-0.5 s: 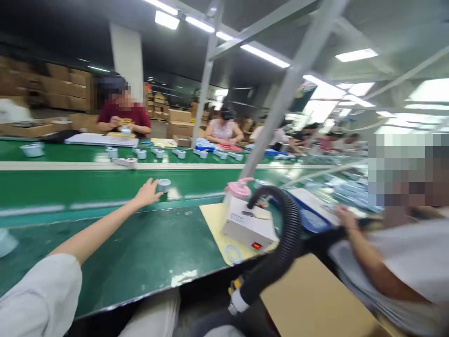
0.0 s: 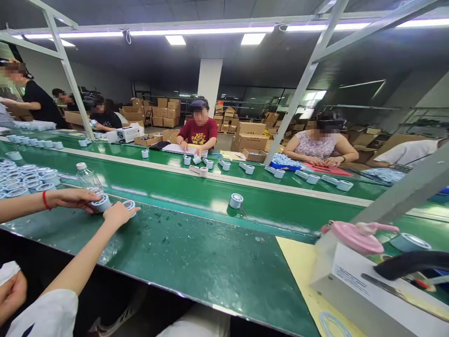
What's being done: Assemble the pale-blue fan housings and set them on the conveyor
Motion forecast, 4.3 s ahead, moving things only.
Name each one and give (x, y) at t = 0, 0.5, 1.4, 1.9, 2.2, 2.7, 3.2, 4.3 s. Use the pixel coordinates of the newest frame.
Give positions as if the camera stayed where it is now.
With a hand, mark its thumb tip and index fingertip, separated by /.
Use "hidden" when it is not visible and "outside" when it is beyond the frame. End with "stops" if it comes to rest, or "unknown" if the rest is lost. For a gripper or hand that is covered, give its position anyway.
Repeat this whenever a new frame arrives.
pale-blue fan housing: (129, 208) (219, 287) outside outside outside outside outside outside
left hand: (140, 205)/(126, 207) (221, 269)/(227, 290) outside outside outside outside outside outside

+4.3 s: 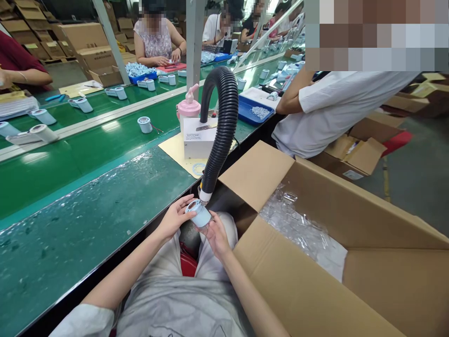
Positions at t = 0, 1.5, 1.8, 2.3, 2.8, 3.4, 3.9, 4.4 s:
pale-blue fan housing: (199, 213) (185, 261) (183, 264) (183, 266) (184, 266) (185, 267) (182, 262) (184, 267)
left hand: (199, 212)/(196, 195) (181, 292)/(190, 239) (180, 295)/(189, 240) (178, 299)/(187, 242) (179, 299)/(188, 242) (181, 294)/(191, 247) (182, 291)/(188, 240) (180, 306)/(189, 241)
right hand: (210, 220)/(207, 214) (196, 280)/(194, 249) (195, 276)/(192, 247) (194, 254)/(194, 254) (196, 248)/(196, 256) (195, 238)/(185, 270) (191, 290)/(190, 247) (200, 272)/(189, 260)

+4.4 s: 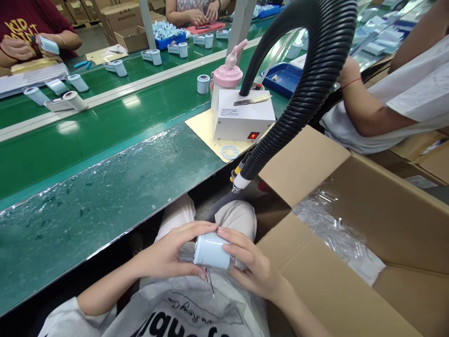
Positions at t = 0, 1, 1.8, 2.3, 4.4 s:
pale-blue fan housing: (213, 251) (223, 215) (222, 245) (217, 249) (219, 197)
clear plastic fan grille: (232, 256) (235, 224) (241, 250) hidden hidden
left hand: (208, 287)/(219, 227) (217, 231)/(223, 199) (213, 269)/(224, 223) (207, 275)/(219, 226) (217, 187)/(220, 190)
right hand: (226, 258)/(221, 246) (227, 226)/(230, 215) (235, 267)/(224, 233) (223, 270)/(217, 241) unknown

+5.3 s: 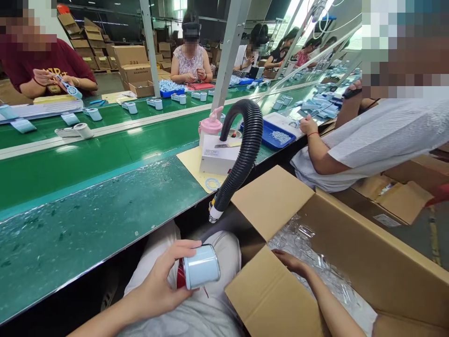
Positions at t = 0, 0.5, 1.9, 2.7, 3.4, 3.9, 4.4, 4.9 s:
pale-blue fan housing: (201, 266) (200, 266) (191, 240) (208, 229) (197, 264) (200, 245) (205, 228) (206, 229)
clear plastic fan grille: hidden hidden (194, 253) (215, 242) (214, 271) (212, 257) hidden hidden
left hand: (190, 282)/(195, 255) (197, 297)/(194, 248) (184, 233)/(189, 228) (206, 228)/(210, 215) (180, 281)/(196, 245) (194, 246)/(200, 225) (207, 225)/(209, 219) (209, 232)/(211, 224)

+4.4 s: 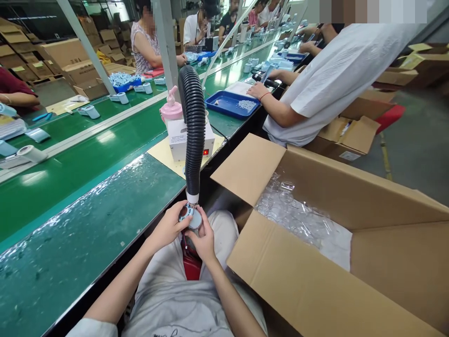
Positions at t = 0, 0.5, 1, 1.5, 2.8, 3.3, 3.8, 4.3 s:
pale-blue fan housing: (192, 217) (193, 218) (188, 217) (176, 242) (184, 230) (184, 237) (190, 218) (188, 219)
left hand: (191, 214)/(193, 207) (195, 220)/(196, 212) (189, 219)/(193, 207) (164, 253)/(173, 221) (183, 240)/(184, 215) (175, 250)/(181, 219) (190, 214)/(194, 208) (190, 216)/(192, 208)
right hand: (186, 229)/(197, 207) (202, 216)/(197, 208) (199, 216)/(193, 207) (195, 242)/(187, 225) (196, 223)/(187, 214) (203, 227)/(188, 218) (200, 212)/(192, 209) (200, 215)/(191, 209)

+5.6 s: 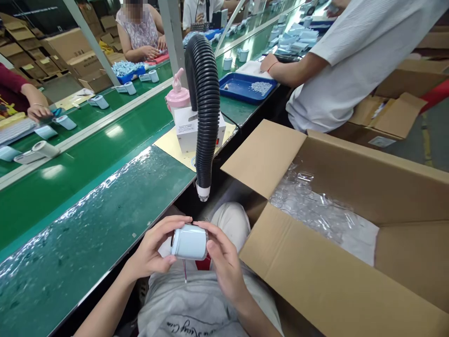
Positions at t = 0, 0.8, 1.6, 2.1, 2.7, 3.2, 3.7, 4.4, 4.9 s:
pale-blue fan housing: (189, 242) (191, 225) (206, 249) (202, 246) (198, 244) (185, 247) (186, 250) (185, 262) (186, 266)
clear plastic fan grille: (208, 245) (205, 232) hidden hidden hidden hidden hidden hidden hidden
clear plastic fan grille: hidden hidden hidden hidden (300, 236) (205, 246) (200, 246) (203, 260) (203, 262)
left hand: (177, 257)/(186, 224) (185, 222)/(190, 208) (209, 235)/(213, 241) unknown
right hand: (208, 236)/(196, 225) (195, 243)/(201, 218) unknown

